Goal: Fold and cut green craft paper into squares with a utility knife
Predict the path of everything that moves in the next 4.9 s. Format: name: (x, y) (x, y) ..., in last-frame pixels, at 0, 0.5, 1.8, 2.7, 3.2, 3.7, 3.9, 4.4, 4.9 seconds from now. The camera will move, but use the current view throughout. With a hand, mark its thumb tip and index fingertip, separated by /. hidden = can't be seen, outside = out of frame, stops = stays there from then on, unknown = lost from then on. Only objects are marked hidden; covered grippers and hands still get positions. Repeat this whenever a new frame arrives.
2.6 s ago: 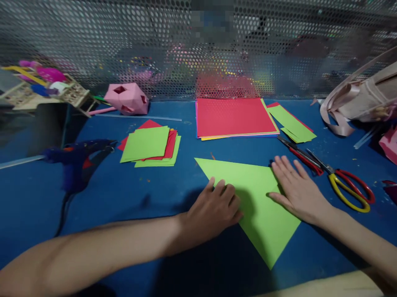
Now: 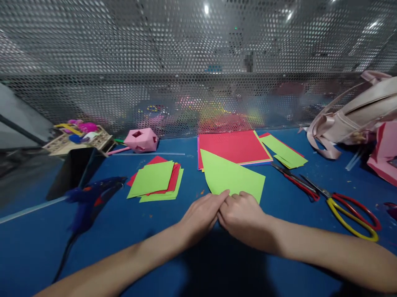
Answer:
large folded green paper sheet: (234, 181) (243, 198) (241, 179) stops
left hand: (217, 208)/(229, 194) (218, 199)/(220, 199) (211, 192)/(213, 189) (213, 183)/(213, 183) (210, 185)/(204, 186) (210, 185)/(207, 183) stops

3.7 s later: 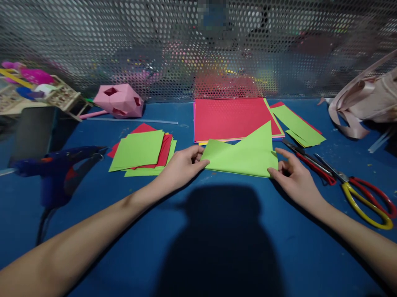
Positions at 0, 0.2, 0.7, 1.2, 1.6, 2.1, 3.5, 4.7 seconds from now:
left hand: (210, 161)/(205, 159) (209, 161)/(205, 159) (208, 161)/(205, 158) (208, 161)/(206, 158) (208, 162)/(207, 158) (208, 161)/(209, 155) (215, 169)/(233, 171) (188, 173)/(190, 180)
right hand: (269, 168)/(272, 151) (270, 168)/(270, 156) (273, 169)/(270, 162) (272, 170)/(269, 163) (271, 170)/(268, 163) (270, 171)/(266, 165) (260, 176)/(240, 172) (296, 188)/(281, 180)

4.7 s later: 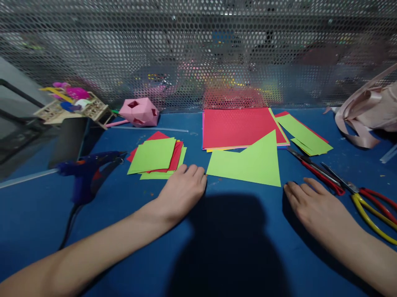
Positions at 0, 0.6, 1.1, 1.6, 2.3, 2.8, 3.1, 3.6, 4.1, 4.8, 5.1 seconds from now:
large folded green paper sheet: (251, 164) (251, 164) (251, 164) (251, 164) (251, 164) (251, 164) (251, 164) (251, 164) (251, 164) (251, 164) (243, 166)
red and black utility knife: (319, 173) (319, 173) (319, 173) (319, 173) (319, 173) (319, 173) (319, 173) (319, 173) (319, 173) (319, 173) (308, 165)
stack of small green and red paper squares: (156, 157) (156, 157) (156, 157) (156, 157) (156, 157) (166, 156) (166, 157) (168, 157) (172, 158) stops
left hand: (196, 178)/(197, 184) (226, 192)/(232, 181) (234, 199)/(235, 186) (223, 170)/(223, 155) (198, 149)/(199, 137) (172, 136)/(164, 137) (173, 135)/(164, 136) (170, 135)/(159, 137) (171, 137)/(160, 138) (207, 160)/(210, 151) (220, 173)/(222, 157)
right hand: (302, 197)/(286, 188) (291, 193)/(274, 184) (255, 212)/(249, 191) (271, 186)/(270, 165) (268, 189)/(262, 168) (267, 188)/(261, 170) (267, 189)/(261, 170) (267, 189)/(262, 171) (267, 189)/(262, 171) (273, 183)/(266, 166) (307, 171)/(300, 160)

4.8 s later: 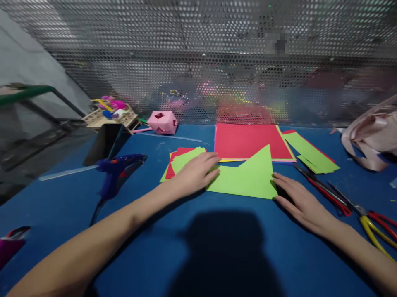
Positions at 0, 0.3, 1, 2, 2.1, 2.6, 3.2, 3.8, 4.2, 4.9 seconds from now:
red and black utility knife: (324, 191) (314, 182) (308, 195) (307, 205) (306, 206) (308, 201) (309, 202) (309, 204) (309, 205) (310, 213)
left hand: (218, 169)/(220, 161) (229, 183)/(231, 168) (222, 177)/(229, 167) (245, 203)/(256, 198) (247, 202)/(257, 199) (251, 198)/(258, 195) (252, 202)/(258, 196) stops
right hand: (279, 197)/(272, 180) (313, 188)/(306, 177) (318, 208)/(305, 194) (313, 215)/(298, 203) (313, 215)/(298, 204) (314, 210)/(300, 200) (314, 211)/(299, 200) (315, 213)/(299, 202) (316, 216)/(300, 206) (316, 229)/(301, 215)

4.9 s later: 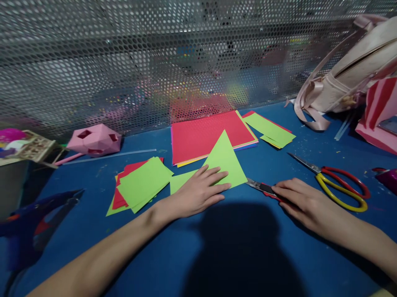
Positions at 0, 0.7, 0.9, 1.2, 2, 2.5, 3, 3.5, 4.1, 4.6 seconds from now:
red and black utility knife: (269, 191) (267, 193) (266, 194) (265, 195) (261, 196) (258, 196) (255, 197) (251, 198) (247, 198) (245, 200)
left hand: (222, 197)/(230, 187) (222, 198)/(230, 187) (223, 198)/(230, 187) (223, 198)/(230, 187) (220, 192)/(224, 186) (211, 187)/(224, 186) (212, 187)/(224, 186) (210, 186)/(224, 186) stops
right hand: (281, 202)/(268, 193) (280, 204)/(265, 194) (279, 206)/(264, 196) (277, 207)/(263, 198) (274, 209)/(261, 199) (273, 209)/(258, 199) (270, 209)/(256, 199) (265, 210)/(250, 201) (262, 211)/(247, 201) (259, 212)/(243, 202)

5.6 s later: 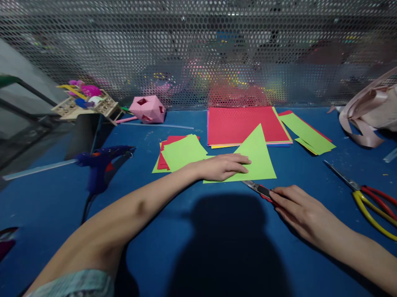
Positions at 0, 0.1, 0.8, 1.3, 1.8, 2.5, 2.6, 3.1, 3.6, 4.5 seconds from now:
red and black utility knife: (265, 193) (266, 193) (262, 194) (257, 193) (255, 194) (248, 193) (246, 193) (242, 194) (236, 193) (227, 192)
right hand: (280, 207)/(266, 195) (279, 207)/(265, 195) (274, 208)/(262, 195) (270, 208)/(258, 196) (267, 207)/(254, 196) (259, 207)/(247, 195) (259, 206)/(245, 196) (254, 206)/(241, 197) (249, 205)/(237, 199) (241, 202)/(230, 198)

